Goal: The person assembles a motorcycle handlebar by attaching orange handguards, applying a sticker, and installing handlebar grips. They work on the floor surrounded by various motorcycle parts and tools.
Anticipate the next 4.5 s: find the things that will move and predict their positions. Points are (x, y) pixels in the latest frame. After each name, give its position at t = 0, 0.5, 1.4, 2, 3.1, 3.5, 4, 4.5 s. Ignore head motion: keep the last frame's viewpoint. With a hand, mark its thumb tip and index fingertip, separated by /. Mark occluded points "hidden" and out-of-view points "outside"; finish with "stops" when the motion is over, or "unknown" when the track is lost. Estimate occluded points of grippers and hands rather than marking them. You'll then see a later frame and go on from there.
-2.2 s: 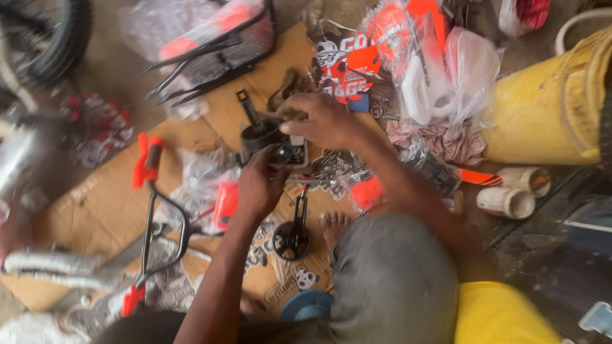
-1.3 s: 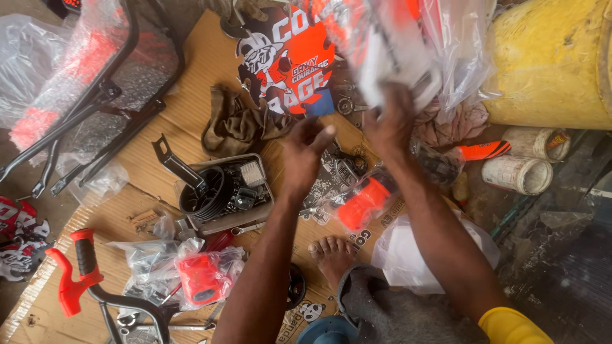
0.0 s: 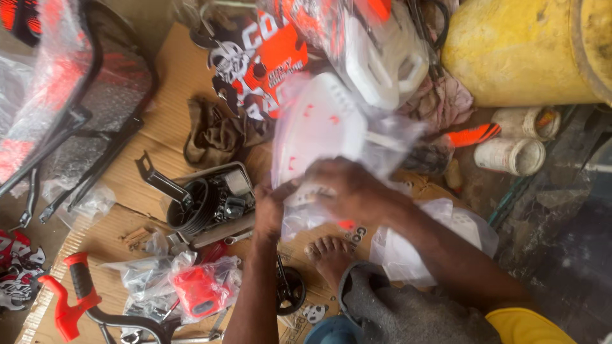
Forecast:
orange printed pad cover: (471, 136) (471, 136) (517, 107) (297, 179) (300, 177) (304, 176) (208, 247) outside
bagged white plastic panel with red marks: (330, 139) (407, 169) (407, 169) (407, 169) (407, 169) (407, 169) (407, 169) hidden
clear bag of white and orange plastic parts: (368, 48) (381, 61) (367, 41) (346, 18) (349, 61) (330, 60) (289, 221) (289, 221)
left hand: (299, 182)/(298, 173) (379, 214)/(370, 196) (331, 180)/(327, 172) (307, 182)/(297, 168) (313, 184)/(303, 171) (315, 186)/(306, 172) (208, 255)/(215, 240) outside
right hand: (314, 197)/(303, 180) (364, 114)/(370, 91) (487, 116)/(509, 106) (363, 74)/(370, 27) (361, 137)/(375, 116) (333, 135)/(337, 119) (242, 183)/(228, 158) outside

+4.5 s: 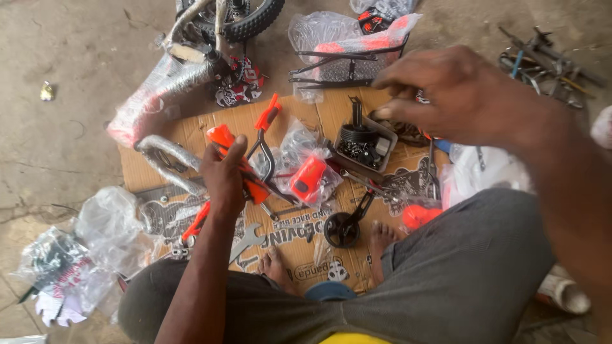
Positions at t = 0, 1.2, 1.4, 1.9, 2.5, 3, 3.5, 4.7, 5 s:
orange printed pad cover: (237, 164) (259, 185) (266, 179) (268, 185) (278, 191) (279, 179) (271, 179) (267, 165) (282, 146)
white foam tube: hidden hidden hidden hidden hidden hidden hidden (252, 169) (251, 155)
left hand: (241, 139)/(236, 148) (245, 156)/(257, 167) (258, 150)/(267, 156) (263, 151)/(269, 161) (280, 156)/(282, 171) (286, 163)/(266, 157) (274, 157)/(263, 152) (257, 150)/(258, 152) (272, 170)/(263, 158)
right hand: (385, 116)/(381, 82) (269, 173)/(265, 180) (282, 170)/(278, 174) (282, 177)/(280, 183) (288, 174)/(288, 172) (294, 166)/(294, 170) (282, 169)/(285, 171) (288, 173)/(289, 174) (310, 153)/(307, 158)

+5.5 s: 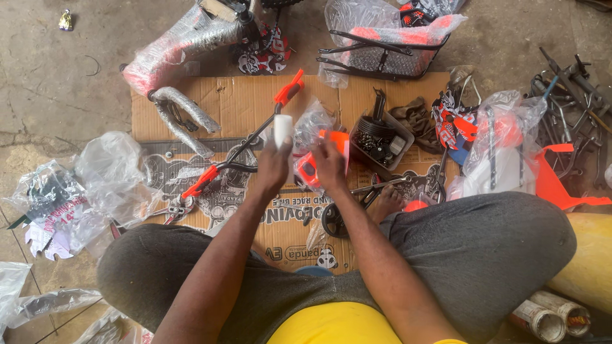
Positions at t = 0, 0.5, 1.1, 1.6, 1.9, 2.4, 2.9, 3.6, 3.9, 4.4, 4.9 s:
black handlebar with orange grips and levers: (253, 141) (253, 141) (251, 135) (259, 148) (277, 158) (294, 156) (304, 161) (306, 154) (307, 153) (309, 155) (304, 159)
white foam tube: (283, 136) (288, 161) (290, 167) (298, 160) (300, 156) (304, 155) (314, 152) (313, 145) (311, 152) (312, 152) (306, 158)
left hand: (286, 137)/(289, 145) (289, 148)/(292, 145) (262, 133)/(242, 123) (268, 143)/(261, 146) (286, 145)/(284, 148) (288, 143)/(289, 141) (304, 147)/(301, 145) (308, 143)/(302, 153) (306, 138)/(301, 139) (319, 144)/(310, 144) (313, 150)/(301, 149)
right hand: (311, 144)/(315, 137) (290, 155)/(282, 152) (280, 168)/(285, 155) (295, 151)/(293, 146) (303, 149)/(302, 142) (313, 142)/(305, 131) (320, 139)/(315, 130) (317, 139)/(312, 133) (315, 139)/(310, 132) (317, 141)/(313, 133) (310, 146)/(313, 140)

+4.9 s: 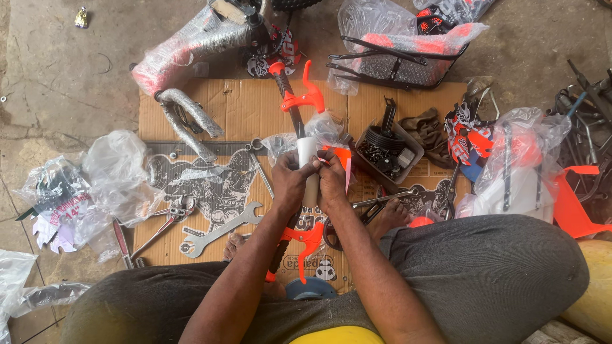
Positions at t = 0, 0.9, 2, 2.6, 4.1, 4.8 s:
black handlebar with orange grips and levers: (304, 172) (319, 180) (326, 177) (324, 176) (260, 134) (269, 152)
orange printed pad cover: (340, 161) hidden hidden hidden (346, 157) (345, 129)
white foam tube: (309, 167) (320, 173) (330, 174) (326, 175) (258, 136) (269, 157)
left hand: (316, 161)/(305, 159) (313, 163)/(327, 171) (336, 192)/(327, 183) (331, 189)/(326, 183) (243, 125)/(250, 120) (265, 144)/(269, 145)
right hand: (314, 156)/(318, 149) (324, 145)/(328, 149) (324, 139)/(326, 141) (329, 139)/(324, 146) (353, 143)/(358, 141) (345, 143)/(349, 132)

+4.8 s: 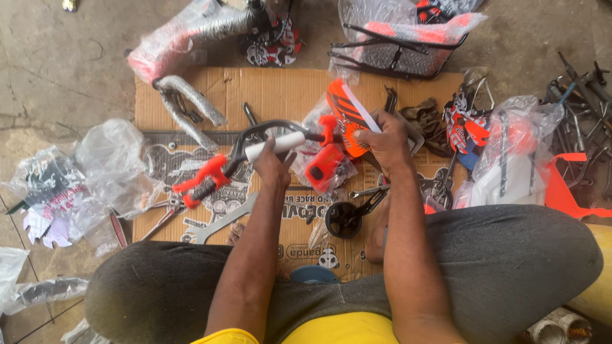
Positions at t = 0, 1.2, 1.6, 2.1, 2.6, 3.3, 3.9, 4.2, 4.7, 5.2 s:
black handlebar with orange grips and levers: (273, 141) (269, 131) (269, 131) (269, 131) (269, 127) (265, 125) stops
orange printed pad cover: (352, 117) (318, 133) (306, 152) (304, 163) (273, 135) (268, 134) (270, 140) stops
left hand: (269, 133)/(272, 134) (303, 135)/(304, 121) (292, 144)/(285, 124) (273, 159)/(277, 149) (252, 121)/(241, 107) (227, 140)/(247, 122) (233, 144)/(255, 124) (256, 128)/(266, 124) (252, 131)/(263, 125) (232, 135)/(259, 124)
right hand: (353, 131)/(356, 120) (341, 130)/(337, 121) (328, 142)/(332, 137) (314, 168)/(317, 159) (285, 144)/(278, 125) (287, 144)/(286, 122) (284, 128)/(282, 127) (295, 144)/(284, 131) (284, 144)/(283, 141) (285, 144)/(282, 141)

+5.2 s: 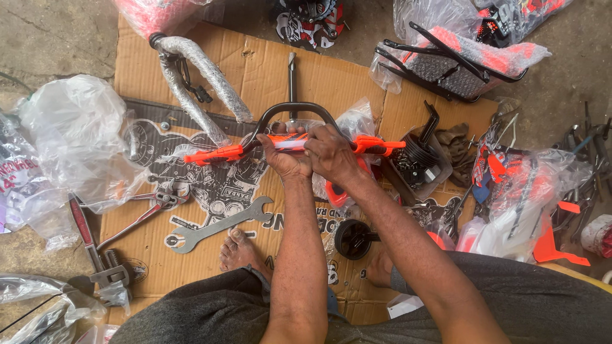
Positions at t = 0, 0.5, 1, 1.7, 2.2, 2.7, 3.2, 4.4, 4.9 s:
left hand: (250, 129)/(281, 119) (281, 128)/(288, 118) (278, 129)/(279, 118) (235, 141)/(273, 121) (235, 139)/(275, 123) (269, 134)/(262, 138) (275, 134)/(274, 132) (285, 136)/(277, 126) (281, 132)/(271, 124)
right hand: (310, 150)/(307, 146) (308, 149)/(306, 146) (305, 148)/(306, 145) (306, 148)/(309, 144) (311, 143)/(313, 136) (311, 145)/(310, 133) (289, 149)/(288, 149) (286, 147)/(293, 135) (317, 143)/(317, 133)

